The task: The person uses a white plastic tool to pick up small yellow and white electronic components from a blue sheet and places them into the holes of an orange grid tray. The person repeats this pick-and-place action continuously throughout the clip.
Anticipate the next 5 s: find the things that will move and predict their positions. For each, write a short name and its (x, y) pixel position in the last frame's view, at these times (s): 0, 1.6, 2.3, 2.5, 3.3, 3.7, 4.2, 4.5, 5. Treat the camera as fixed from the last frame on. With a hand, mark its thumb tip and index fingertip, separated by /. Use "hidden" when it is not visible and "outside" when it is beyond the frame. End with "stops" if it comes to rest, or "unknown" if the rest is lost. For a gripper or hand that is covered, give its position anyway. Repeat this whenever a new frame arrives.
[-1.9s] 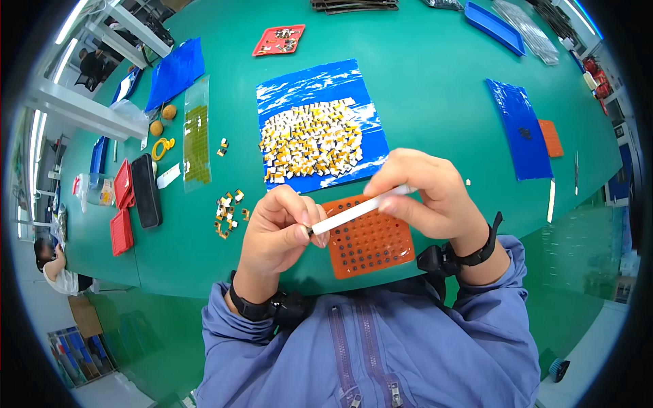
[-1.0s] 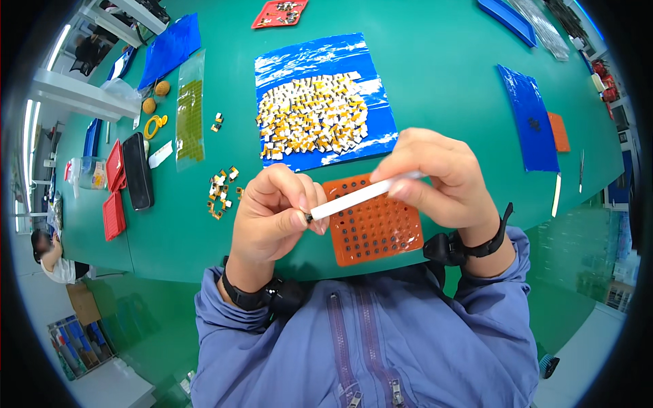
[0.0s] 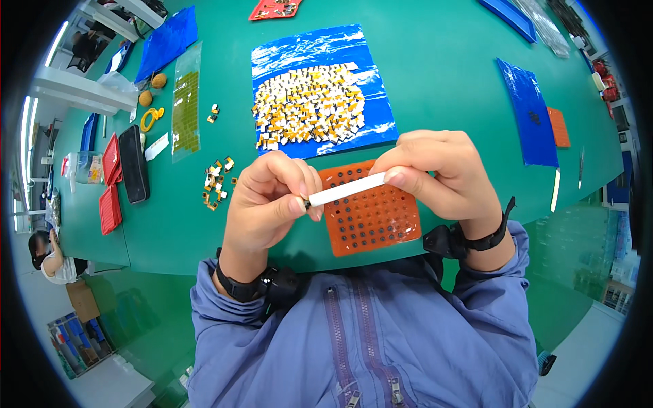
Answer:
white plastic pen-shaped tool: (362, 185) (393, 163) (367, 172) (359, 174) (361, 185) (360, 185) (364, 177) (388, 144) (377, 155)
small yellow and white component: hidden (293, 179) (297, 200) (298, 199) (298, 203) (298, 205) (301, 188) (263, 162) hidden
left hand: (298, 200)/(293, 195) (287, 171)/(278, 169) (285, 198)/(282, 191) (288, 198)/(284, 191) (287, 203)/(286, 195) (291, 205)/(287, 197) (294, 184)/(291, 181) (254, 160)/(249, 156) (233, 172)/(229, 165)
right hand: (388, 178)/(386, 173) (374, 173)/(395, 163) (388, 170)/(386, 160) (383, 161)/(382, 155) (380, 184)/(380, 167) (378, 186)/(377, 170) (381, 176)/(378, 170) (388, 149)/(393, 147) (362, 162)/(394, 159)

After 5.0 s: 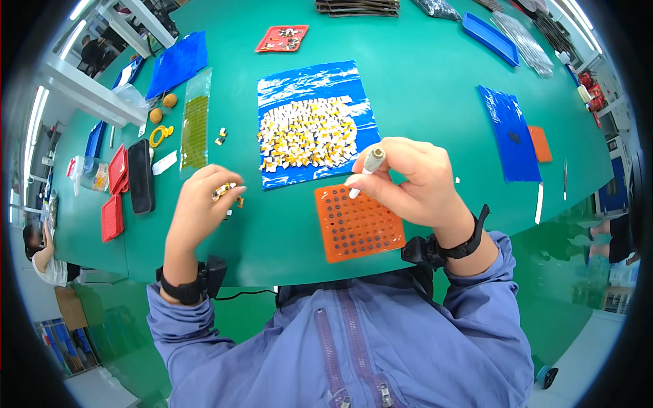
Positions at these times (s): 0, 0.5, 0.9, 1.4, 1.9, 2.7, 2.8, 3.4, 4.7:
white plastic pen-shaped tool: (365, 173) (396, 163) (364, 186) (358, 187) (352, 198) (352, 198) (353, 197) (365, 181) (411, 190)
small yellow and white component: hidden hidden (281, 202) (297, 212) (300, 217) (299, 215) (300, 214) (294, 182) hidden
left hand: (239, 189)/(235, 183) (270, 172)/(263, 166) (277, 197)/(271, 194) (286, 207)/(286, 201) (295, 214)/(290, 208) (296, 211)/(292, 208) (296, 210)/(293, 207) (287, 177)/(286, 176) (266, 171)/(255, 166)
right hand: (353, 179)/(379, 176) (384, 165)/(396, 161) (382, 189)/(381, 175) (377, 189)/(373, 177) (371, 194)/(369, 184) (367, 196)/(366, 188) (368, 196)/(367, 189) (375, 190)/(384, 182) (393, 198)/(409, 190)

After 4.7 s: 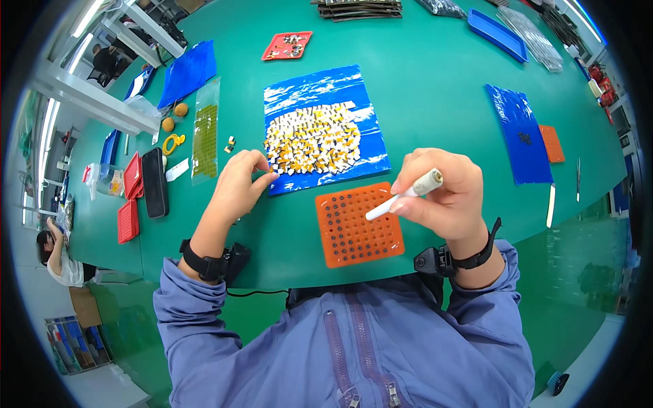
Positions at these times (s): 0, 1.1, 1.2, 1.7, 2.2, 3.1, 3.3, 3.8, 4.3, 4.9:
white plastic pen-shaped tool: (404, 197) (356, 200) (356, 201) (350, 202) (351, 206) (357, 202) (392, 205) (396, 243) (406, 237) (407, 213)
small yellow and white component: hidden (296, 225) (297, 224) (298, 220) (301, 223) (299, 205) (285, 194) hidden hidden hidden
left hand: (273, 178)/(262, 173) (287, 222)/(285, 216) (288, 222)/(285, 216) (290, 219)/(288, 214) (295, 223)/(293, 217) (295, 203)/(289, 201) (277, 194)/(271, 188) (230, 195)/(226, 192) (278, 173)/(273, 163) (282, 174)/(273, 173)
right hand: (386, 206)/(402, 198) (376, 202)/(371, 188) (375, 201)/(372, 187) (371, 195)/(372, 187) (369, 205)/(367, 196) (366, 209)/(370, 201) (383, 219)/(393, 208) (372, 250)/(390, 242) (380, 259)/(405, 237) (382, 229)/(404, 215)

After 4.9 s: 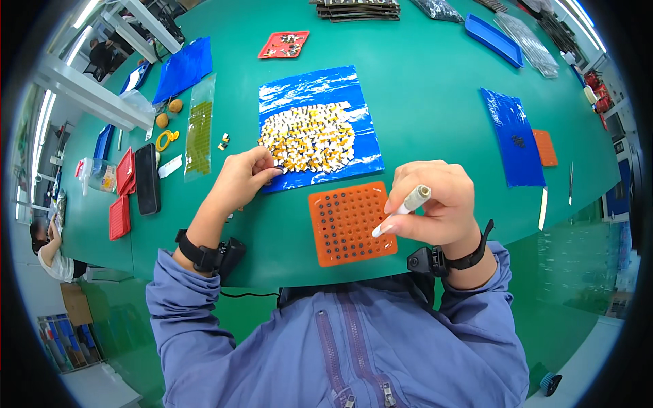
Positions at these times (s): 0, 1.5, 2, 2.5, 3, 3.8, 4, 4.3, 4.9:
white plastic pen-shaped tool: (401, 212) (353, 201) (347, 212) (346, 211) (349, 213) (380, 232) (376, 232) (389, 217) (392, 203)
left hand: (275, 173)/(267, 171) (290, 227)/(286, 216) (290, 234)/(285, 221) (292, 233)/(287, 220) (294, 230)/(288, 220) (216, 194)/(213, 189) (241, 192)/(238, 184) (277, 171)/(269, 166) (272, 173)/(263, 172)
right hand: (376, 228)/(399, 214) (371, 201)/(369, 189) (362, 209)/(363, 199) (363, 210)/(362, 200) (365, 211)/(366, 205) (357, 246)/(370, 234) (354, 251)/(369, 234) (367, 240)/(385, 216) (372, 214)/(396, 205)

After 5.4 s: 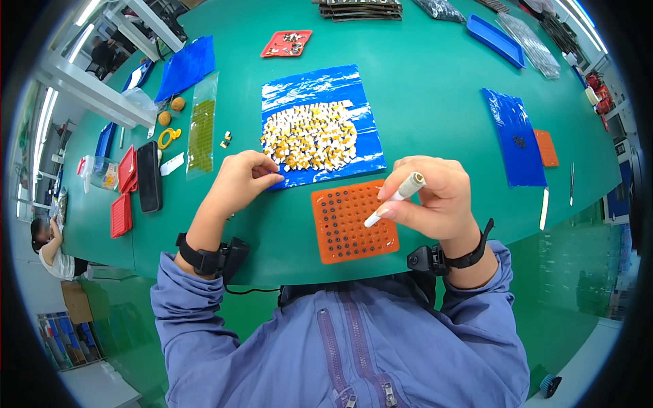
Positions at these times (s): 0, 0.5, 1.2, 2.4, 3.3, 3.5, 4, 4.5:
white plastic pen-shaped tool: (394, 200) (365, 191) (348, 199) (342, 212) (370, 199) (400, 223) (385, 244) (405, 216)
small yellow and white component: hidden (290, 200) (293, 220) (294, 229) (282, 204) (262, 198) hidden hidden
left hand: (276, 177)/(272, 170) (284, 196)/(284, 188) (286, 218)/(283, 212) (287, 228)/(283, 220) (277, 201)/(272, 198) (255, 192)/(252, 187) (253, 182)/(252, 173) (276, 175)/(270, 169)
right hand: (374, 210)/(400, 203) (381, 196)/(380, 183) (365, 195)/(364, 188) (361, 208)/(360, 198) (371, 211)/(376, 199) (380, 235)/(390, 223) (366, 259)/(384, 241) (387, 230)/(396, 213)

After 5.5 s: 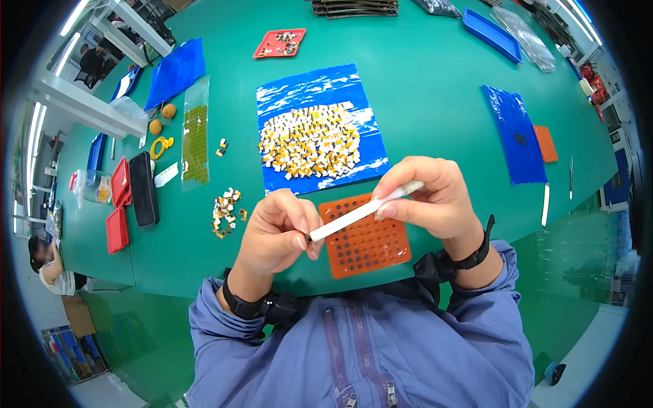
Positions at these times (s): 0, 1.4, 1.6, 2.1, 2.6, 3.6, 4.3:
white plastic pen-shaped tool: (366, 209) (361, 220) (359, 219) (376, 209) (401, 253) (407, 214) (366, 209)
small yellow and white component: (308, 239) (308, 240) (306, 239) (304, 215) hidden hidden hidden
small yellow and white component: hidden hidden hidden hidden hidden (279, 176) (304, 234)
left hand: (298, 240)/(296, 228) (303, 243)/(298, 234) (301, 242)/(297, 233) (297, 211)/(291, 208) (239, 205)/(234, 201) (280, 182)/(274, 177) (294, 234)/(293, 225)
right hand: (382, 210)/(382, 197) (378, 219)/(381, 210) (376, 219)/(379, 209) (382, 221)/(383, 207) (375, 269)/(391, 253) (394, 228)/(404, 210) (384, 213)/(382, 198)

